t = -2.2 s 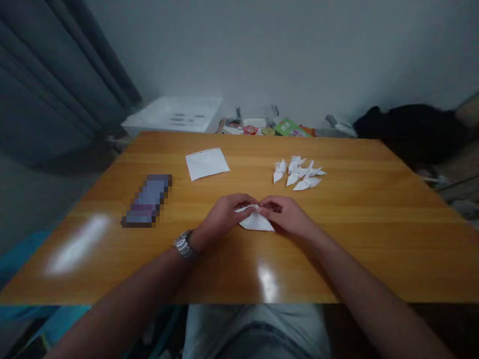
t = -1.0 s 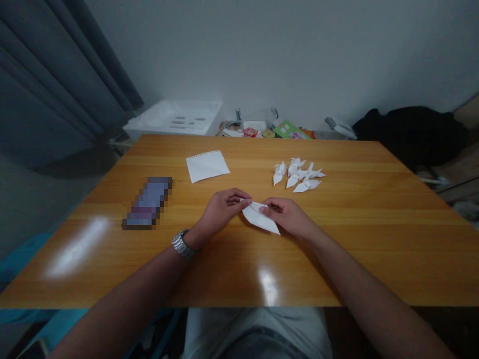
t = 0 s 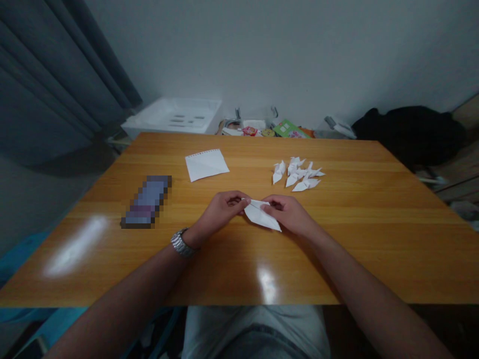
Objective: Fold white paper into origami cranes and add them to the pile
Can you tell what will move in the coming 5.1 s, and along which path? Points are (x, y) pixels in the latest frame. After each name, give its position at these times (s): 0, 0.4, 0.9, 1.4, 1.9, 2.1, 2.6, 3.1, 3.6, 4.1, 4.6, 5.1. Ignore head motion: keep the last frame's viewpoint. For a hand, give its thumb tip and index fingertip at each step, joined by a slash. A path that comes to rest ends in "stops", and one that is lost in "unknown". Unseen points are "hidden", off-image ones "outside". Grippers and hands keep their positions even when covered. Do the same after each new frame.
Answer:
white origami paper: (261, 215) (261, 214) (262, 214) (260, 218) (261, 218) (263, 217) (261, 221) (258, 215) (257, 221) (256, 222) (254, 220) (251, 216)
left hand: (251, 201)/(252, 203) (250, 201)/(252, 202) (249, 199)/(250, 209) (252, 205)/(252, 208) (253, 206)/(253, 208) (252, 204)/(253, 210) (254, 209)/(255, 210) (252, 207)/(251, 209) (256, 211)/(254, 213) (255, 211)/(253, 214) (254, 211)/(254, 209) (251, 205)/(249, 208)

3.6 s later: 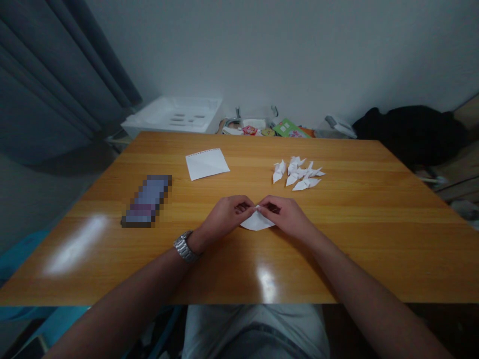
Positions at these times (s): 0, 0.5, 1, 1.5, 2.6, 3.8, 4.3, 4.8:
white origami paper: (257, 220) (257, 222) (254, 219) (252, 216) (255, 219) (258, 203) (256, 210) (257, 211)
left hand: (256, 210)/(254, 212) (255, 211)/(253, 214) (254, 210)/(254, 209) (251, 204)/(249, 207) (254, 209)/(252, 209) (255, 208)/(247, 203) (254, 205)/(254, 205) (256, 205)/(255, 203)
right hand: (259, 209)/(257, 212) (258, 210)/(258, 213) (260, 209)/(258, 213) (262, 207)/(259, 212) (264, 202)/(260, 205) (262, 205)/(257, 193) (262, 209)/(253, 200) (260, 203)/(257, 204)

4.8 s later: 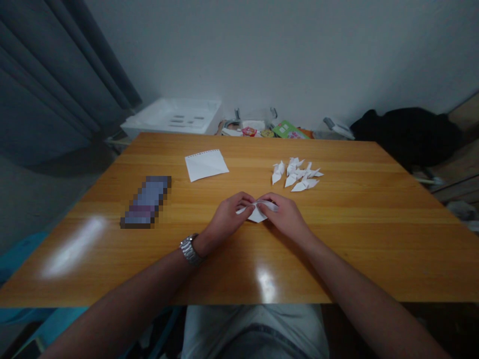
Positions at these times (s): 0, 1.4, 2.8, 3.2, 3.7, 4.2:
left hand: (255, 206)/(254, 204) (248, 203)/(251, 199) (253, 199)/(250, 201) (251, 196)/(247, 200) (256, 205)/(250, 202) (257, 207)/(250, 203)
right hand: (259, 204)/(256, 204) (264, 201)/(258, 200) (259, 205)/(254, 201) (258, 203)/(256, 200) (261, 200)/(259, 198) (263, 197)/(258, 193)

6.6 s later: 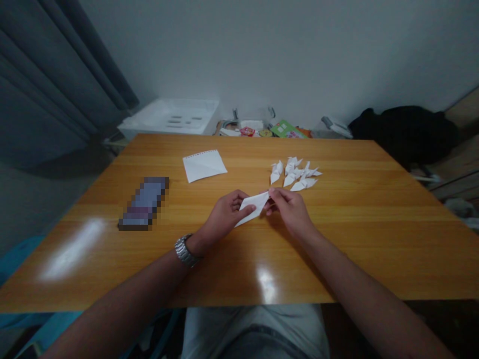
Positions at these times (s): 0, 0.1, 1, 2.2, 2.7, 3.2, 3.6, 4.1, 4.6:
left hand: (258, 208)/(249, 205) (257, 207)/(249, 204) (256, 211)/(250, 206) (249, 202)/(248, 202) (253, 204)/(251, 208) (250, 201)/(249, 205) (247, 198)/(246, 202) stops
right hand: (270, 188)/(263, 199) (268, 190)/(262, 200) (257, 205)/(255, 208) (260, 200)/(258, 203) (256, 205)/(253, 207) (260, 204)/(256, 208) (263, 204)/(261, 211) (258, 203)/(254, 203) (264, 197)/(260, 200)

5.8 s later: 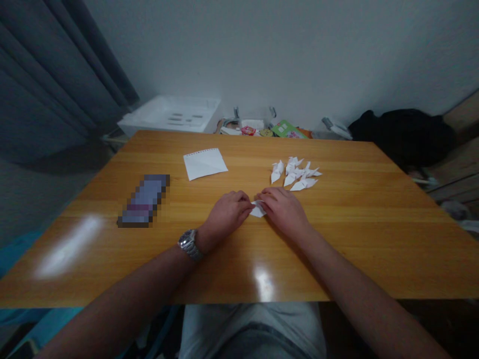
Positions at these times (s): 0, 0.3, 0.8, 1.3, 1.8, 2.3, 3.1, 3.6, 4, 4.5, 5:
left hand: (252, 210)/(253, 209) (253, 210)/(254, 210) (252, 220)/(259, 208) (247, 227)/(251, 209) (246, 229)/(247, 209) (253, 218)/(247, 209) (256, 218)/(262, 209) (251, 215)/(256, 206) (250, 210)/(254, 207) (249, 205)/(251, 202) (248, 212)/(255, 207)
right hand: (261, 202)/(257, 198) (252, 221)/(253, 197) (253, 225)/(255, 201) (254, 223)/(255, 199) (269, 222)/(271, 198) (272, 221)/(273, 198) (273, 206)/(266, 198) (263, 211)/(256, 208) (262, 211)/(256, 207) (263, 204)/(259, 204) (261, 204)/(256, 201)

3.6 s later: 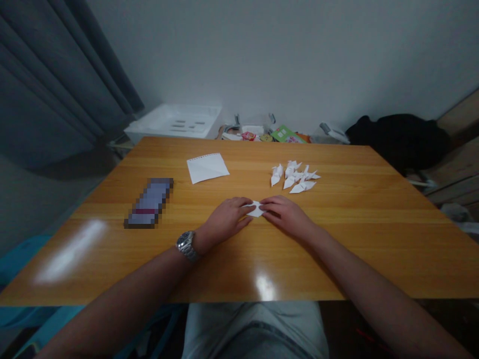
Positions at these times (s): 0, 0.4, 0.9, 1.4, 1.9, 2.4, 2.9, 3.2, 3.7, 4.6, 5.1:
left hand: (252, 218)/(257, 209) (251, 212)/(255, 209) (250, 207)/(252, 205) (249, 214)/(256, 210) (250, 214)/(252, 207) (251, 218)/(255, 207) (249, 210)/(246, 209) (245, 213)/(250, 210) (247, 216)/(253, 215) (251, 227)/(253, 223) (250, 218)/(251, 219)
right hand: (264, 213)/(257, 211) (263, 213)/(257, 209) (264, 207)/(260, 207) (261, 207)/(257, 203) (257, 218)/(254, 210) (257, 217)/(255, 210) (258, 214)/(260, 215) (263, 213)/(260, 213) (259, 221)/(259, 222) (261, 220)/(257, 220) (259, 229)/(256, 222)

